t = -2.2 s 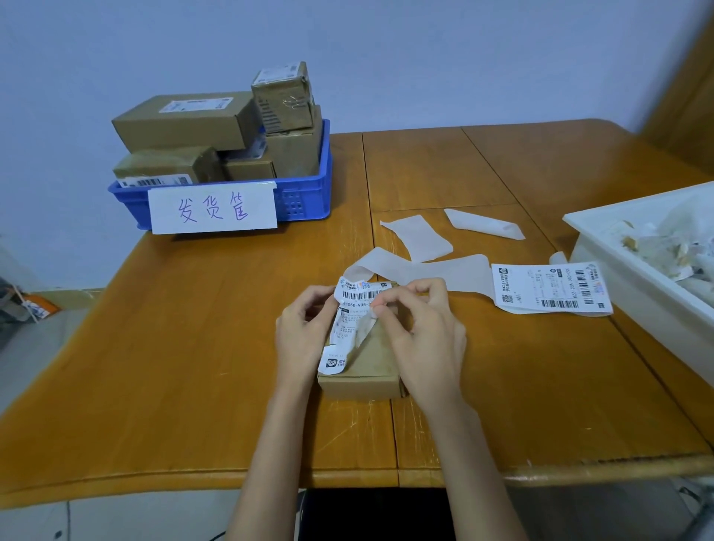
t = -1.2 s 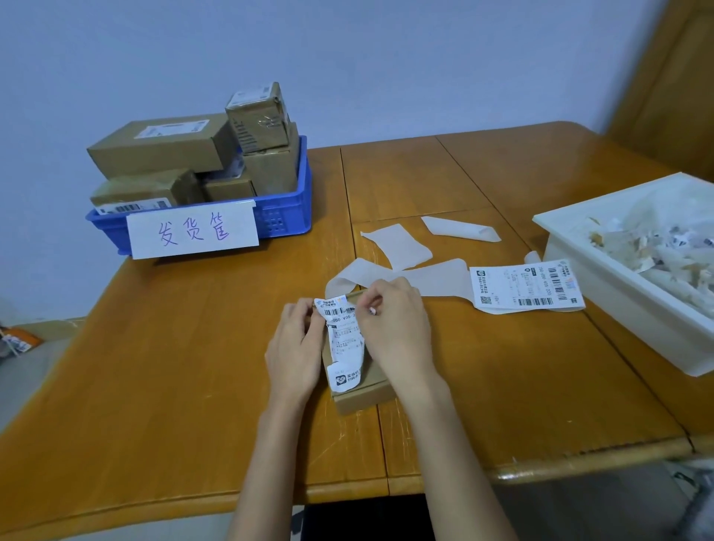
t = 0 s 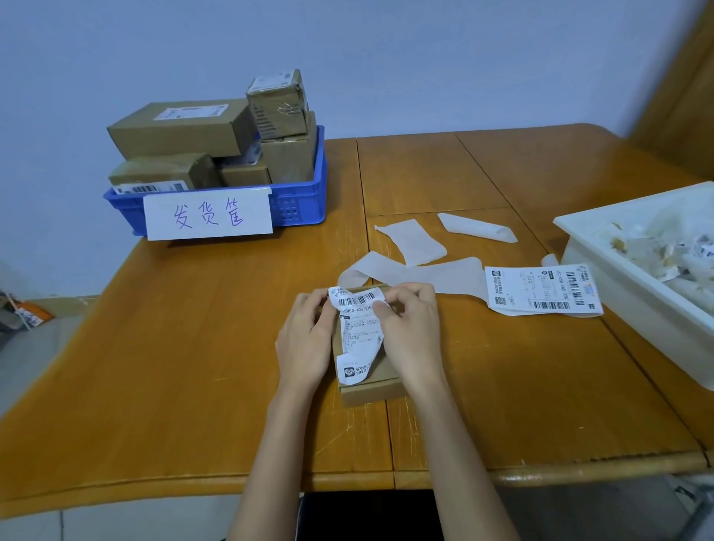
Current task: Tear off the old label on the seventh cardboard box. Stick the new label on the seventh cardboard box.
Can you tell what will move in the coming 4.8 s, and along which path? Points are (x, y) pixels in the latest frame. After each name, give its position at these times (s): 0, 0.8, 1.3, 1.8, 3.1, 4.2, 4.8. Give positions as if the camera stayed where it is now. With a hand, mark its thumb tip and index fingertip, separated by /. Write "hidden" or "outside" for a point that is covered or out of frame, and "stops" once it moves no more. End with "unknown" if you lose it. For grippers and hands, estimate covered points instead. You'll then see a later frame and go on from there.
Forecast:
crumpled white shipping label: (359, 332) (360, 339) (362, 332) (362, 330) (362, 290) outside outside
left hand: (331, 293)/(343, 292) (329, 294)/(343, 293) (330, 293)/(343, 294) (329, 295)/(342, 298) (342, 293)/(355, 294) outside/(711, 351) outside
right hand: (377, 296)/(375, 303) (362, 310)/(366, 306) (365, 303)/(368, 298) (365, 300)/(369, 297) (370, 269)/(377, 262) outside outside

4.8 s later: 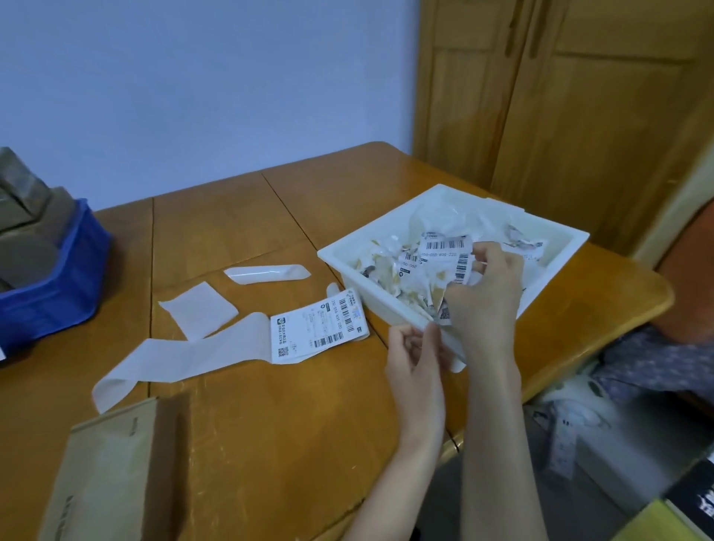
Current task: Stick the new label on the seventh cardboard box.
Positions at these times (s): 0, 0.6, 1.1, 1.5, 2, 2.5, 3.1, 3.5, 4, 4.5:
smooth white shipping label: (318, 327) (318, 327) (330, 334) (294, 334) (274, 341) (273, 341) (271, 337) (272, 336) (266, 336) (261, 353)
long white backing paper strip: (190, 357) (190, 357) (190, 357) (162, 371) (146, 380) (146, 379) (147, 381) (150, 380) (149, 378) (161, 372)
left hand: (431, 321)/(433, 338) (353, 342)/(357, 348) (233, 369)/(222, 365) (250, 352)/(244, 337) (232, 346)/(238, 336) (244, 348)/(247, 334) (249, 349)/(252, 336) (250, 354)/(254, 340) (237, 350)/(237, 340) (243, 327)/(257, 317)
right hand: (453, 282)/(462, 252) (399, 242)/(395, 219) (293, 328)/(282, 312) (274, 302)/(260, 307) (237, 335)/(243, 337) (247, 332)/(243, 333) (255, 333)/(245, 332) (260, 336)/(251, 335) (253, 368)/(249, 361) (262, 367)/(275, 314)

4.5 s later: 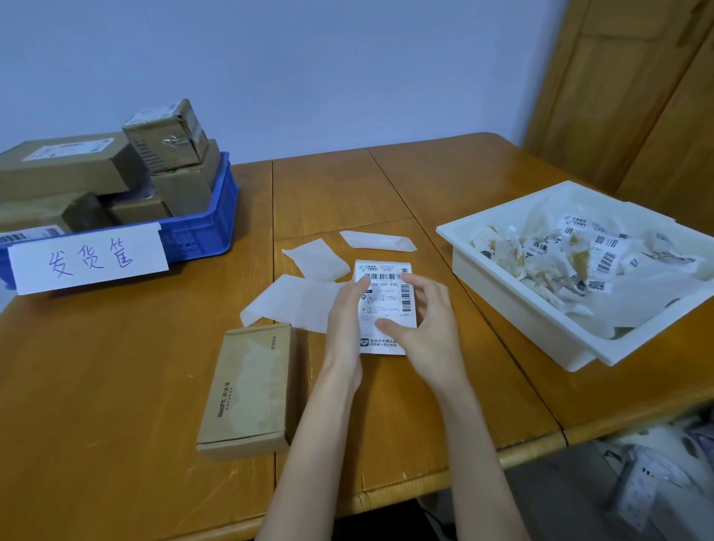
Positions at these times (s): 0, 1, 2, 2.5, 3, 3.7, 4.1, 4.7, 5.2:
smooth white shipping label: (385, 307) (383, 336) (386, 313) (396, 306) (407, 303) (427, 296) (427, 298) (432, 289) (444, 287)
long white backing paper strip: (301, 303) (291, 311) (307, 303) (307, 304) (312, 297) (319, 277) (316, 272) (330, 278) (325, 273)
left hand: (371, 281)/(378, 276) (361, 270)/(374, 296) (368, 288)/(372, 290) (370, 279)/(379, 277) (359, 293)/(360, 286) (382, 302)/(361, 277) (375, 326)/(364, 287) (394, 309)/(397, 304) (375, 312)/(373, 291)
right hand: (379, 321)/(399, 275) (378, 306)/(374, 285) (381, 291)/(388, 297) (409, 301)/(411, 271) (434, 296)/(409, 281) (458, 287)/(448, 281) (457, 291)/(441, 282) (454, 292)/(434, 271) (474, 299)/(461, 298)

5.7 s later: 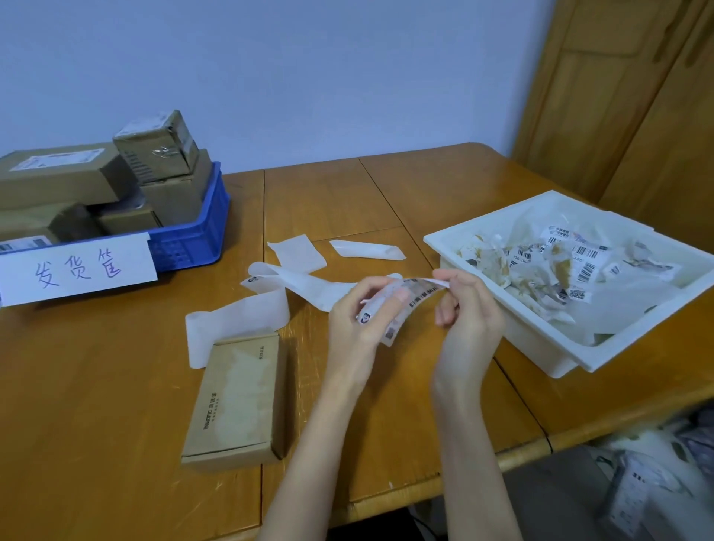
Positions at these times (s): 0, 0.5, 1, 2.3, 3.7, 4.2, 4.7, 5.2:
small flat cardboard box: (238, 399) (238, 399) (238, 399) (238, 399) (251, 393) (254, 391) (252, 401) (252, 411)
smooth white shipping label: (402, 299) (382, 321) (313, 316) (238, 381) (247, 381) (252, 381) (248, 392) (248, 401)
left hand: (404, 290)/(407, 288) (367, 297)/(367, 308) (287, 294)/(289, 324) (218, 365)/(171, 342) (233, 355)/(209, 331) (223, 348)/(221, 347) (208, 343)/(222, 361) (220, 364)/(231, 364)
right hand: (453, 282)/(430, 278) (420, 266)/(409, 268) (342, 304)/(344, 331) (263, 352)/(265, 377) (240, 357)/(269, 331) (262, 334)/(271, 342) (265, 325)/(272, 351) (249, 350)/(260, 350)

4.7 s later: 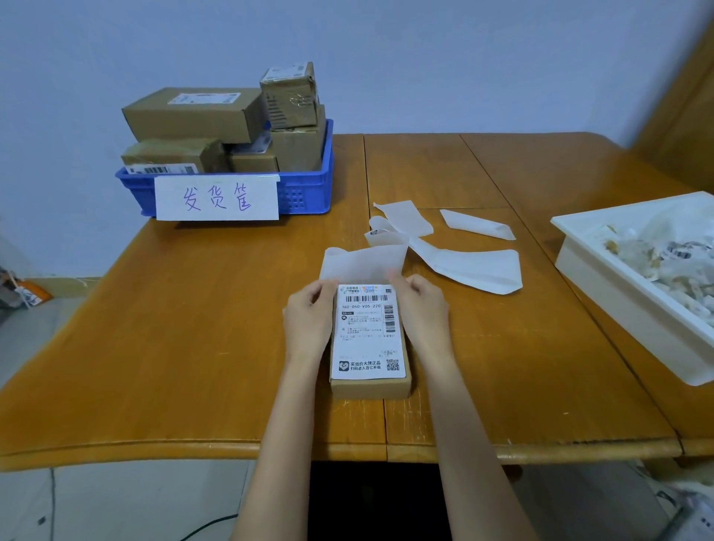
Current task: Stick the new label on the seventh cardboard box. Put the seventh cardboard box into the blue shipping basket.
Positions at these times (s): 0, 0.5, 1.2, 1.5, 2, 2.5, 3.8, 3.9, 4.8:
small flat cardboard box: (370, 340) (372, 349) (370, 331) (370, 330) (370, 331) (370, 331) (341, 308) (320, 273) (265, 149)
smooth white shipping label: (367, 331) (368, 339) (368, 319) (368, 320) (369, 319) (367, 320) (338, 301) (320, 270) (266, 162)
left hand: (336, 281)/(346, 299) (349, 300)/(357, 303) (369, 311)/(370, 282) (378, 351)/(370, 282) (373, 349)/(348, 273) (358, 355)/(353, 295) (324, 287)/(306, 279) (299, 262)/(289, 259) (255, 165)/(233, 168)
right hand: (391, 273)/(393, 299) (375, 293)/(381, 296) (361, 308)/(375, 280) (369, 328)/(391, 269) (383, 362)/(388, 280) (385, 339)/(389, 281) (362, 312)/(362, 270) (348, 277)/(361, 247) (285, 157)/(300, 140)

